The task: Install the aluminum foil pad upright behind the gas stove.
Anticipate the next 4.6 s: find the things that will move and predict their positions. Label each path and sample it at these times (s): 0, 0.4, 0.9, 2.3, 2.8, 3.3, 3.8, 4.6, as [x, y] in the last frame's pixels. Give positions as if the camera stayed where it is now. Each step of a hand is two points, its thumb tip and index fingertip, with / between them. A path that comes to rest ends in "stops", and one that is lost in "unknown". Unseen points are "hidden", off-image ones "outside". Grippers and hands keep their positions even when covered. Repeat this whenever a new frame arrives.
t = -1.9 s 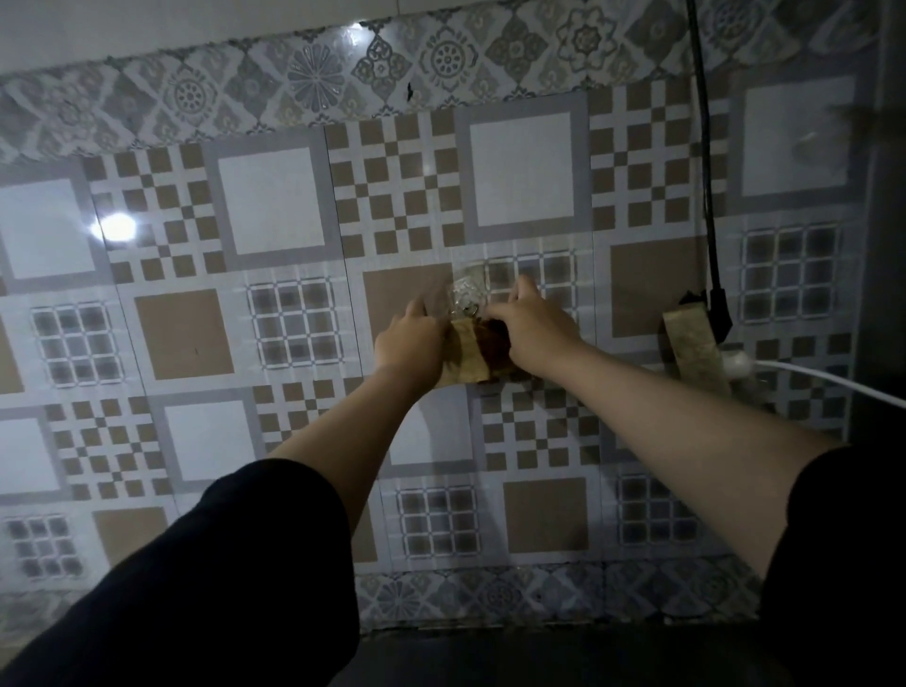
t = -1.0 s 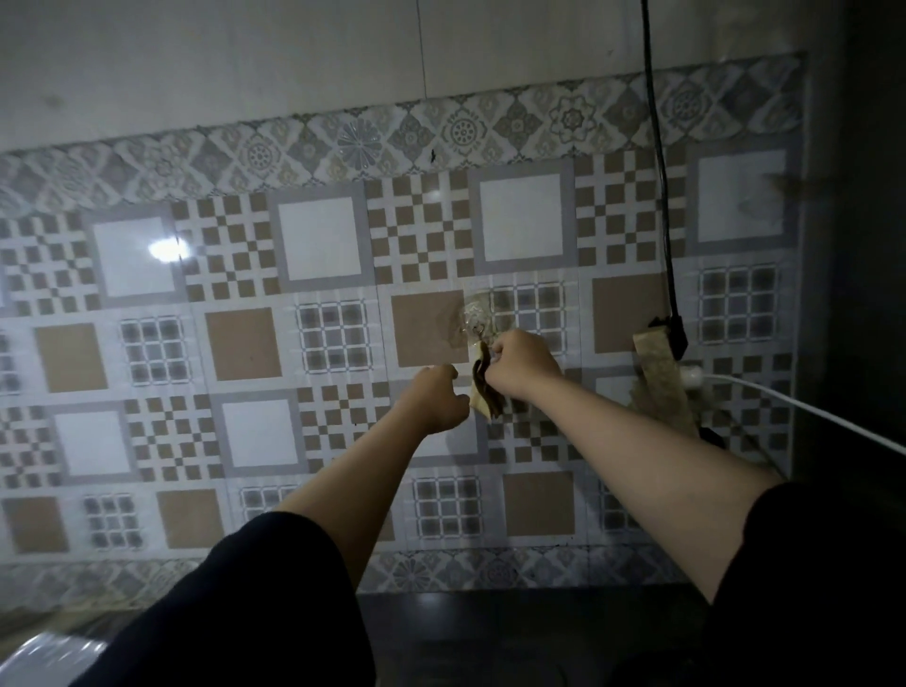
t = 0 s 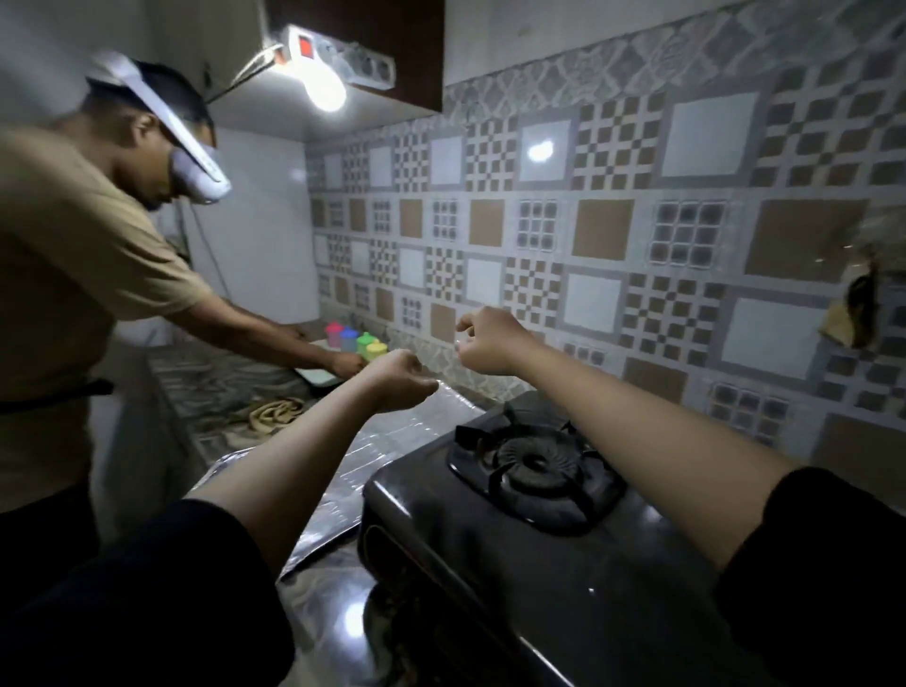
folding aluminum foil pad: [361, 460] [361, 460] [301, 476] [272, 435] [298, 332] [442, 289] [611, 336] [655, 389]
left hand: [438, 381]/[427, 381] [267, 441]/[240, 447] [230, 479]/[214, 477] [213, 411]/[182, 413] [241, 307]/[234, 313] [361, 270]/[359, 273] [507, 284]/[500, 282] [567, 319]/[554, 323]
right hand: [461, 343]/[458, 330] [302, 395]/[300, 389] [301, 451]/[305, 443] [311, 363]/[342, 350] [353, 271]/[378, 258] [505, 242]/[508, 233] [645, 280]/[662, 282] [709, 362]/[715, 339]

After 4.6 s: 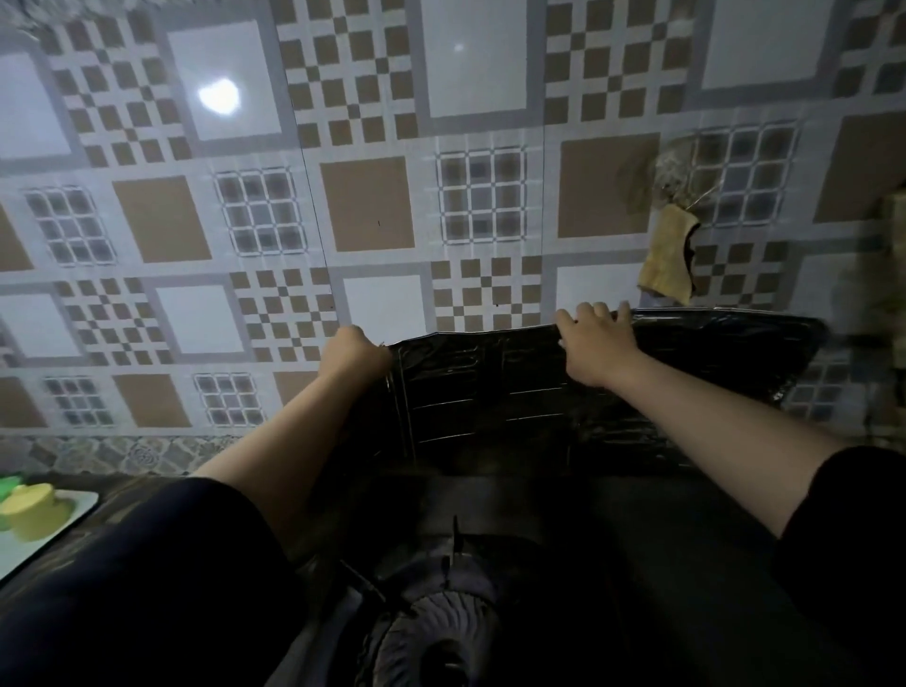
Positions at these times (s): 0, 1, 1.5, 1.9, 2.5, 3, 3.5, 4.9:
folding aluminum foil pad: [524, 399] [505, 399] [511, 391] [514, 396] [471, 402] [470, 403] [497, 402] [507, 405]
left hand: [386, 346]/[370, 359] [348, 358]/[332, 374] [352, 358]/[345, 371] [359, 352]/[340, 363] [336, 359]/[325, 368] [338, 360]/[324, 365] [345, 352]/[321, 357] [355, 393]/[320, 359]
right hand: [570, 348]/[563, 317] [525, 330]/[534, 342] [557, 315]/[538, 301] [549, 337]/[543, 325] [422, 318]/[440, 333] [424, 320]/[441, 332] [487, 320]/[494, 301] [670, 350]/[668, 334]

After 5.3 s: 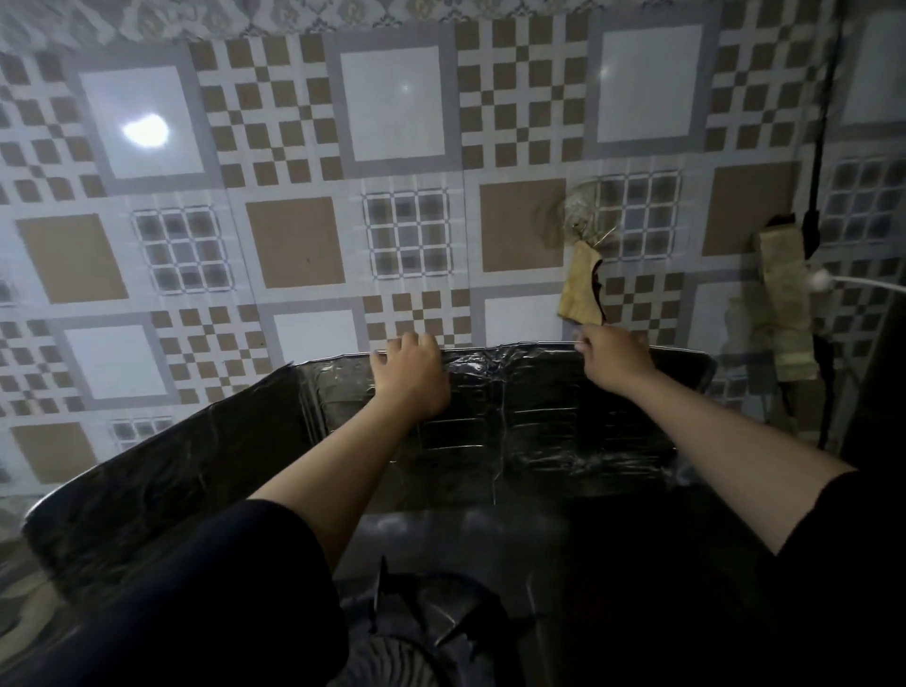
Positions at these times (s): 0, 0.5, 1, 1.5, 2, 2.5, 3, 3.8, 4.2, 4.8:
folding aluminum foil pad: [446, 432] [457, 437] [458, 433] [432, 435] [424, 429] [368, 428] [385, 431] [391, 431] [412, 428] [431, 428]
left hand: [445, 377]/[429, 339] [456, 361]/[461, 355] [466, 368]/[467, 335] [383, 381]/[358, 340] [93, 479]/[79, 471] [26, 570]/[22, 571] outside outside outside [38, 677]/[51, 650]
right hand: [585, 346]/[578, 345] [589, 334]/[586, 344] [594, 350]/[586, 332] [504, 374]/[569, 342] [280, 415]/[278, 365] [192, 456]/[172, 457] [203, 441]/[189, 449] [192, 445]/[184, 454] [206, 458]/[197, 470] [187, 480]/[174, 429]

